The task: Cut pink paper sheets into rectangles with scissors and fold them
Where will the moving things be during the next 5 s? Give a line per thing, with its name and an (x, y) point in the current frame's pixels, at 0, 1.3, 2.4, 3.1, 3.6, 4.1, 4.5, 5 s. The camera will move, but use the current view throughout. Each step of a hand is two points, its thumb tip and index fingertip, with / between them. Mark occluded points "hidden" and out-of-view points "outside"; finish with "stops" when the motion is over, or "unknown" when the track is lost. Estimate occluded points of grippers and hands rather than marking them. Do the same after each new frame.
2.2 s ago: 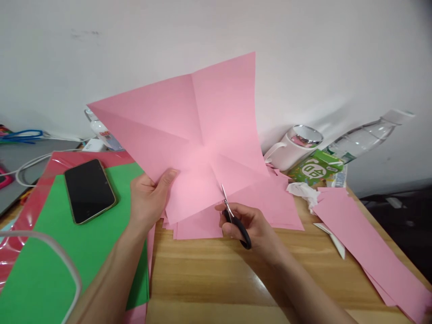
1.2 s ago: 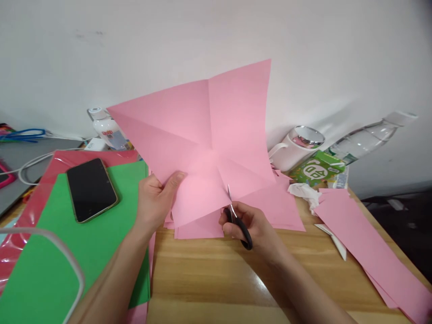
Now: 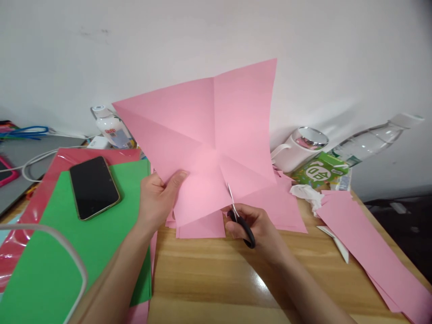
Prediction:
creased pink paper sheet: (214, 149) (215, 152) (215, 152) (214, 151) (215, 151) (222, 155) stops
left hand: (183, 174)/(174, 194) (187, 175)/(177, 195) (188, 174)/(183, 189) (188, 174)/(182, 190) (188, 175)/(182, 192) (193, 178)/(184, 195) stops
right hand: (222, 226)/(225, 220) (221, 224)/(223, 218) (222, 221)/(227, 222) (223, 219)/(231, 225) stops

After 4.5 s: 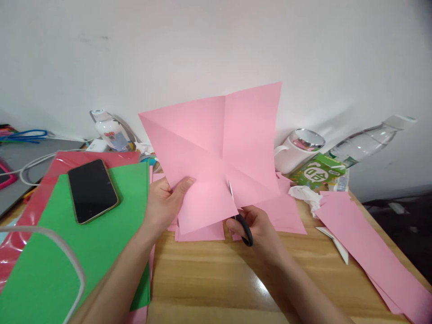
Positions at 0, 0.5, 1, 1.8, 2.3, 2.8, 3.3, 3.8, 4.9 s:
left hand: (192, 180)/(186, 197) (192, 180)/(186, 196) (195, 182)/(188, 197) (196, 182)/(191, 195) (196, 182)/(191, 195) (199, 182)/(196, 191) stops
right hand: (223, 220)/(232, 223) (223, 219)/(232, 222) (224, 222)/(239, 231) (227, 225)/(239, 233) (230, 227)/(238, 235) (226, 219)/(224, 217) (227, 218)/(225, 218) (226, 219)/(223, 219) (228, 220)/(229, 222)

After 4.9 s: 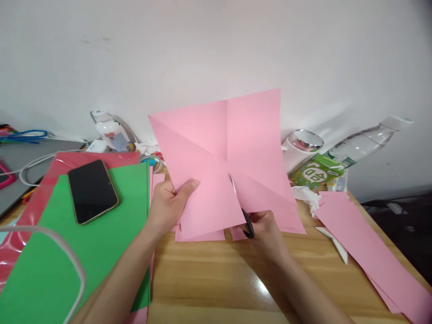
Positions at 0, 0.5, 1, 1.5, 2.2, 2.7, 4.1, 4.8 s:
creased pink paper sheet: (225, 162) (228, 164) (229, 165) (229, 165) (203, 144) (233, 217) (228, 196) (228, 175)
black-handled scissors: (242, 209) (243, 208) (244, 207) (243, 208) (242, 220) (278, 192) (273, 202) (288, 189)
left hand: (199, 182)/(195, 194) (202, 183)/(200, 193) (202, 186)/(197, 198) (202, 186)/(194, 200) (187, 176)/(190, 185) unknown
right hand: (228, 220)/(229, 222) (229, 216)/(231, 209) (232, 212)/(232, 197) (233, 211)/(228, 200) (230, 227)/(230, 208) (264, 188)/(265, 177) (270, 198)/(244, 199) (266, 188)/(271, 178)

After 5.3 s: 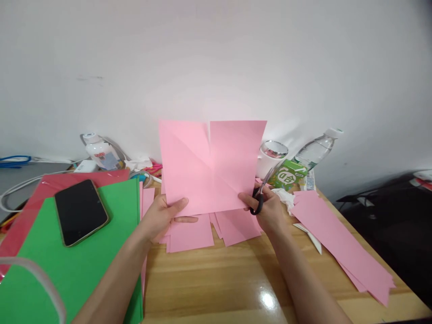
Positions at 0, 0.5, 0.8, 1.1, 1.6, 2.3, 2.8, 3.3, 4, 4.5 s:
creased pink paper sheet: (212, 169) (212, 168) (198, 153) (188, 144) (192, 143) (203, 150) (204, 151) stops
black-handled scissors: (260, 193) (263, 193) (262, 195) (230, 218) (223, 225) (223, 223) stops
left hand: (191, 199)/(195, 192) (192, 198)/(194, 197) (184, 190)/(186, 187) (177, 187)/(178, 187) (184, 190)/(184, 198) (188, 195)/(189, 203) stops
right hand: (240, 196)/(247, 191) (245, 194)/(252, 187) (247, 190)/(248, 185) (216, 233)/(220, 216) (217, 248)/(205, 219) (214, 236)/(207, 217) (214, 233)/(207, 216) (213, 233)/(208, 217) stops

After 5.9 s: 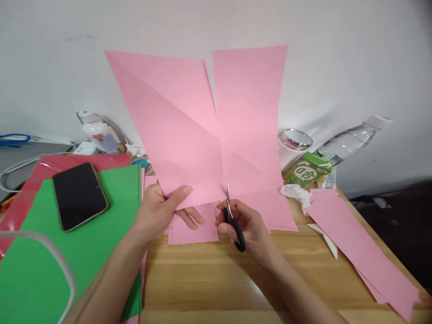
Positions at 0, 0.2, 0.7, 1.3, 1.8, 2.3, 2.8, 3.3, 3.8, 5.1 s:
creased pink paper sheet: (219, 138) (218, 139) (223, 142) (222, 143) (222, 143) (224, 147) (223, 148) (207, 156) (207, 157) (221, 188)
black-handled scissors: (232, 218) (231, 217) (233, 217) (233, 217) (233, 216) (235, 216) (234, 216) (234, 215) (233, 217) (280, 194)
left hand: (196, 190)/(196, 203) (194, 190)/(197, 199) (198, 193)/(199, 211) (197, 193)/(199, 214) (197, 194)/(199, 213) (202, 195)/(201, 216) (201, 195)/(202, 218) (200, 194)/(202, 215) (201, 197)/(202, 218) (192, 198)/(191, 203)
right hand: (217, 226)/(219, 211) (217, 226)/(219, 213) (216, 227)/(223, 215) (217, 225)/(222, 214) (217, 223)/(220, 212) (217, 224)/(225, 218) (217, 223)/(228, 220) (218, 222)/(226, 218) (216, 229)/(224, 220) (252, 192)/(259, 183)

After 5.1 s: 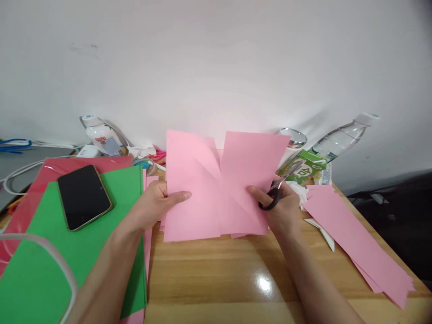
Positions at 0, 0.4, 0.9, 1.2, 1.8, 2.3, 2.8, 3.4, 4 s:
creased pink paper sheet: (220, 185) (226, 171) (203, 144) (205, 139) (219, 150) (219, 149) (220, 149) (222, 152) (224, 154)
black-handled scissors: (276, 189) (282, 188) (229, 220) (230, 217) (233, 211) stops
left hand: (193, 195)/(192, 200) (193, 190)/(193, 192) (182, 177)/(180, 180) (184, 177)/(182, 182) (193, 182)/(194, 195) (195, 183)/(195, 196) (195, 185)/(194, 195) (196, 187)/(198, 200) (197, 188)/(199, 203)
right hand: (250, 188)/(256, 180) (261, 181)/(272, 174) (222, 239)/(213, 220) (221, 232)/(212, 213) (221, 220)/(218, 216) (219, 218)/(224, 218) (217, 217)/(225, 219) stops

